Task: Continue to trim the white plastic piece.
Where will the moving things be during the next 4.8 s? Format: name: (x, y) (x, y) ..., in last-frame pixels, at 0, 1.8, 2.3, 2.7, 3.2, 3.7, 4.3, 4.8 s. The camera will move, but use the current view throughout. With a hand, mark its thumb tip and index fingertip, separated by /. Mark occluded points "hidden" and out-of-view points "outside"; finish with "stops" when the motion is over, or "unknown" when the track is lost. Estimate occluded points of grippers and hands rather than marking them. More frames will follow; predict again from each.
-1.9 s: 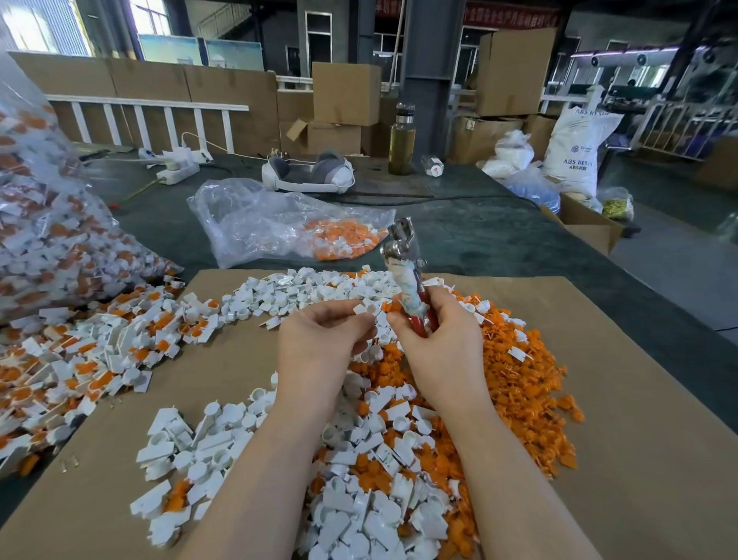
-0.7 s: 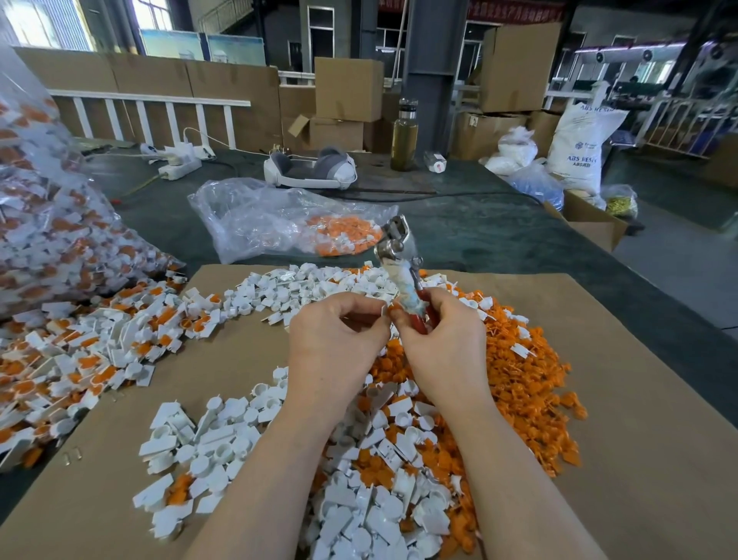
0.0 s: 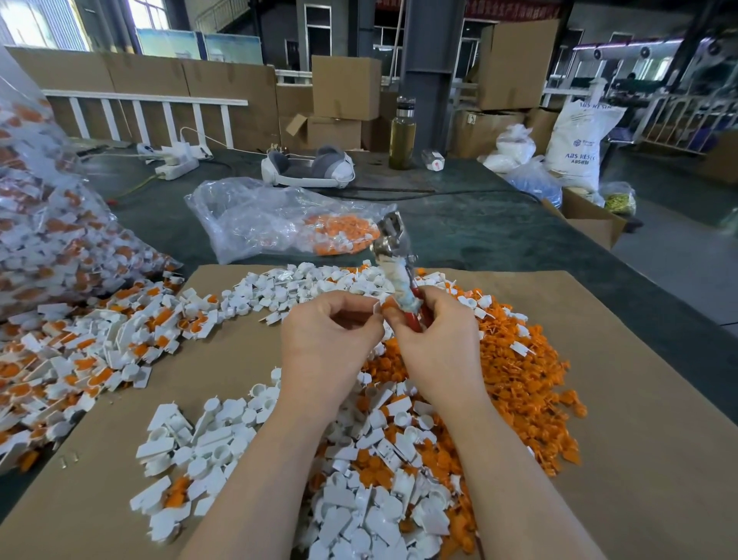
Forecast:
metal pliers with taped red handles: (400, 278) (453, 269) (437, 284) (426, 296) (412, 309) (378, 337) (382, 329) (410, 278)
white plastic piece: (377, 307) (370, 287) (356, 293) (350, 292) (309, 285) (302, 285) (323, 290) (363, 301)
orange plastic piece: hidden (407, 286) (566, 332) stops
left hand: (383, 309)/(385, 305) (377, 294)/(372, 284) (360, 298)/(356, 286) (355, 297)/(351, 286) (319, 289)/(311, 283) (312, 288)/(302, 282) (333, 296)/(323, 289) (375, 303)/(365, 303)
right hand: (382, 304)/(393, 299) (415, 293)/(410, 294) unknown

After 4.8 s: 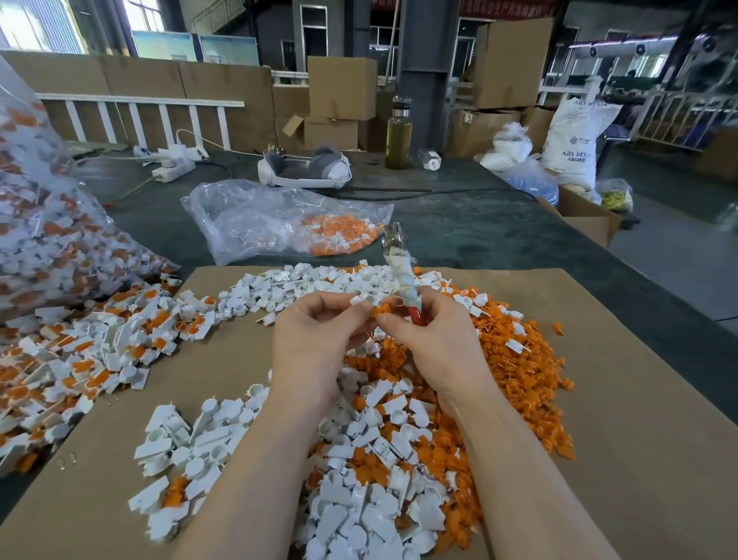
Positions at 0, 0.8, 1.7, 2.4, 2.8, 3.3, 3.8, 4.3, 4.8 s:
metal pliers with taped red handles: (405, 277) (405, 274) (418, 272) (405, 275) (394, 279) (393, 310) (386, 315) (391, 307) (405, 311)
white plastic piece: (359, 300) (362, 298) (367, 299) (371, 299) (356, 299) (338, 286) (335, 284) (287, 285) hidden
orange plastic piece: (384, 308) (384, 306) (383, 298) (381, 297) (369, 300) (350, 284) (346, 283) (294, 284) hidden
left hand: (370, 303)/(360, 303) (373, 299)/(364, 299) (377, 306)/(371, 305) (379, 304)/(372, 301) (365, 295)/(357, 299) (346, 287)/(342, 285) (343, 286)/(341, 283) (298, 291)/(299, 288) (186, 320)/(188, 311)
right hand: (376, 310)/(383, 298) (377, 309)/(387, 297) (384, 294)/(402, 283) (379, 298)/(396, 283) (384, 311)/(381, 290) (382, 346)/(384, 333) (389, 349)/(370, 340) (381, 333)/(384, 335) (402, 330)/(419, 342)

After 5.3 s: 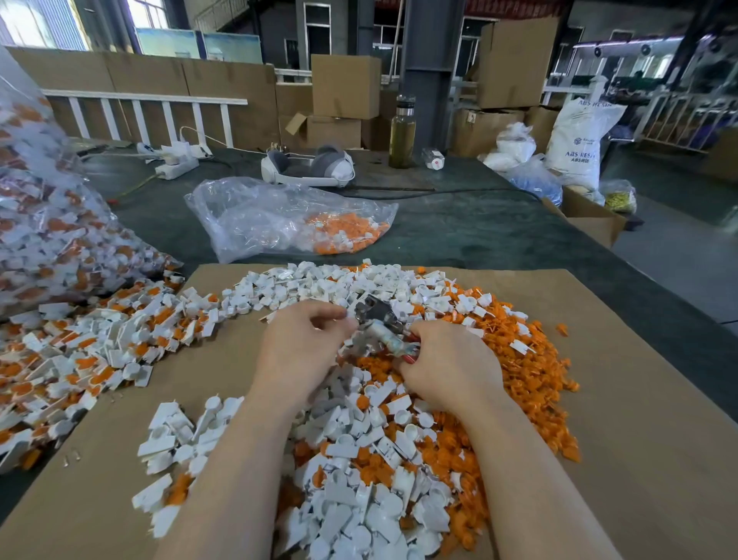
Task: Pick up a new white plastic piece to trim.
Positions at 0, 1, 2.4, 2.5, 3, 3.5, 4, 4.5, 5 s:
metal pliers with taped red handles: (386, 333) (411, 280) (409, 288) (408, 291) (393, 312) (391, 315) (399, 309) (407, 313) (385, 333)
white plastic piece: (349, 318) (367, 297) (366, 292) (357, 288) (341, 281) (340, 283) (266, 281) hidden hidden
orange plastic piece: hidden (389, 303) (379, 295) (370, 291) (354, 279) (353, 281) (273, 279) hidden hidden
left hand: (357, 314)/(352, 315) (373, 303)/(366, 303) (373, 292)/(368, 293) (365, 289)/(359, 291) (352, 283)/(350, 283) (351, 287)/(349, 285) (278, 287)/(283, 284) (184, 311)/(185, 302) (341, 322)/(336, 321)
right hand: (396, 353)/(405, 348) (390, 305)/(401, 302) (395, 325)/(396, 317) (394, 332)/(396, 323) (387, 356)/(385, 341) (396, 352)/(384, 347) (396, 336)/(399, 338) (413, 336)/(421, 343) (399, 351)/(400, 338)

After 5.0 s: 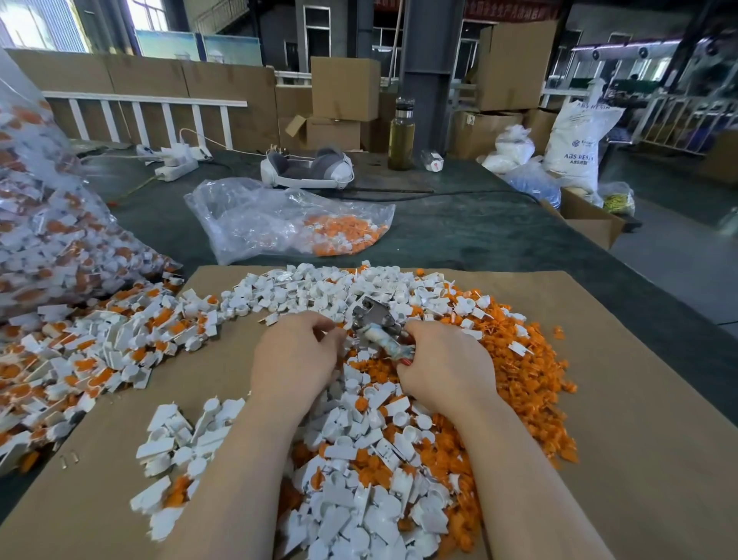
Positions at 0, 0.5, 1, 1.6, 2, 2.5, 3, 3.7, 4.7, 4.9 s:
metal pliers with taped red handles: (384, 335) (396, 317) (421, 280) (422, 275) (412, 277) (409, 277) (403, 282) (397, 306) (392, 309) (411, 297)
white plastic piece: hidden hidden (350, 306) (376, 301) (368, 296) (378, 298) (377, 300) (346, 284) (277, 276) hidden
orange plastic piece: hidden hidden (394, 310) (390, 302) (389, 300) (390, 298) (388, 301) (359, 284) (286, 274) hidden
left hand: (340, 324)/(335, 322) (349, 336)/(339, 335) (352, 306)/(353, 296) (381, 297)/(383, 301) (372, 299)/(368, 302) (387, 299)/(384, 304) (383, 303)/(383, 306) (354, 285)/(350, 290) (291, 280)/(293, 282) (220, 310)/(225, 302)
right hand: (397, 353)/(399, 340) (397, 337)/(406, 335) (398, 305)/(404, 309) (395, 298)/(396, 300) (392, 296)/(401, 303) (388, 297)/(401, 302) (389, 308)/(394, 306) (387, 350)/(386, 338) (388, 340)/(387, 340) (404, 326)/(409, 328)

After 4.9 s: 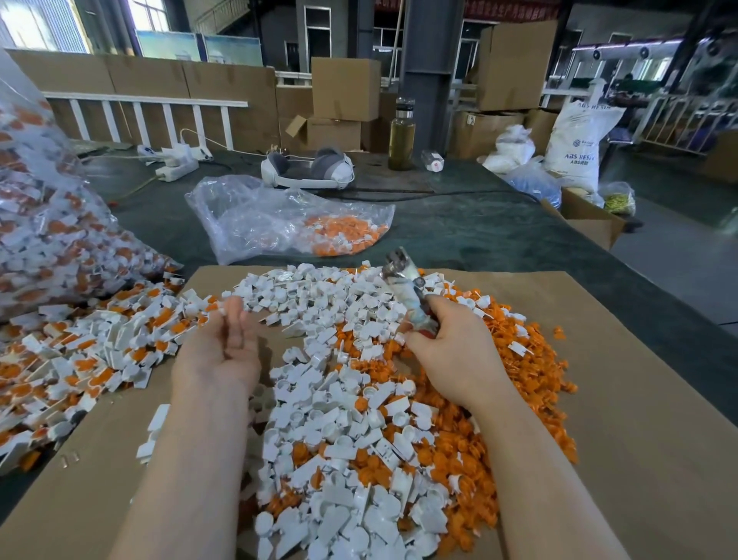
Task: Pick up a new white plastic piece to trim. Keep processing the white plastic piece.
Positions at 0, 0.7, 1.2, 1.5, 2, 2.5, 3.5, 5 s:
metal pliers with taped red handles: (411, 298) (380, 338) (381, 333) (404, 293) (426, 274) (413, 276) (400, 282) (385, 315)
white plastic piece: hidden hidden hidden (338, 296) (345, 297) (360, 296) (374, 298) (337, 282)
orange plastic piece: hidden hidden hidden (390, 327) (394, 300) (385, 300) (387, 298) (349, 282)
left hand: (220, 311)/(225, 302) (301, 305)/(298, 301) (328, 333)/(326, 334) (337, 299)/(343, 291) (358, 293)/(359, 293) (369, 300)/(366, 297) (385, 300)/(381, 299) (342, 288)/(344, 286)
right hand: (404, 326)/(408, 329) (388, 355)/(393, 347) (383, 352)/(394, 343) (390, 315)/(399, 315) (398, 296)/(403, 299) (387, 296)/(394, 303) (386, 309)/(394, 301) (388, 354)/(375, 348)

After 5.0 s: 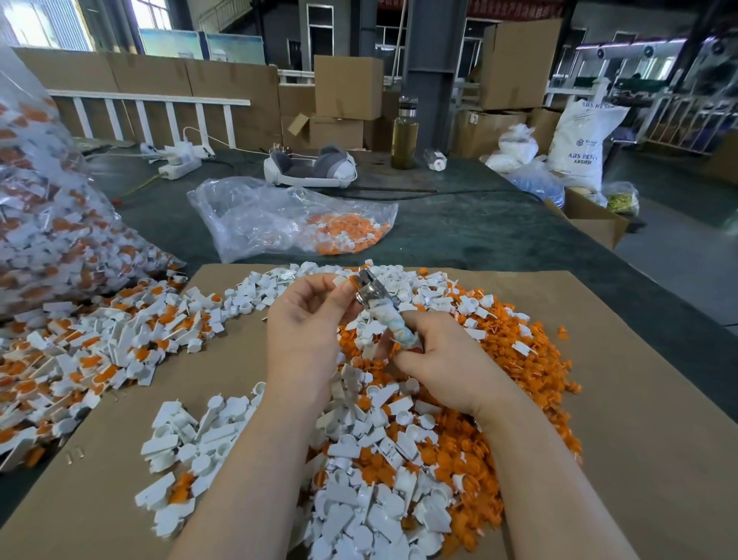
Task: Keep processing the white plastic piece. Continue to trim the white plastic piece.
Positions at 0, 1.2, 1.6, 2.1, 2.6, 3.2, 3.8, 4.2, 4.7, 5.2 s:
metal pliers with taped red handles: (390, 314) (403, 313) (402, 311) (414, 303) (408, 304) (408, 290) (414, 288) stops
orange plastic piece: hidden hidden hidden hidden hidden (387, 325) (399, 314) stops
left hand: (346, 286)/(348, 284) (382, 343)/(374, 343) (384, 354)/(378, 355) (377, 339)/(383, 338) (374, 349)/(378, 345) (380, 322)/(383, 302) (363, 351)/(353, 349) (354, 353)/(357, 341) (353, 336)/(356, 338) (350, 347)/(353, 340)
right hand: (393, 352)/(379, 347) (399, 336)/(405, 340) (397, 338)/(406, 343) (402, 325)/(415, 336) (403, 329)/(415, 338) (391, 317)/(394, 311) (401, 314)/(404, 307) (395, 311)/(403, 307) (397, 307)/(406, 304) (399, 308)/(409, 300)

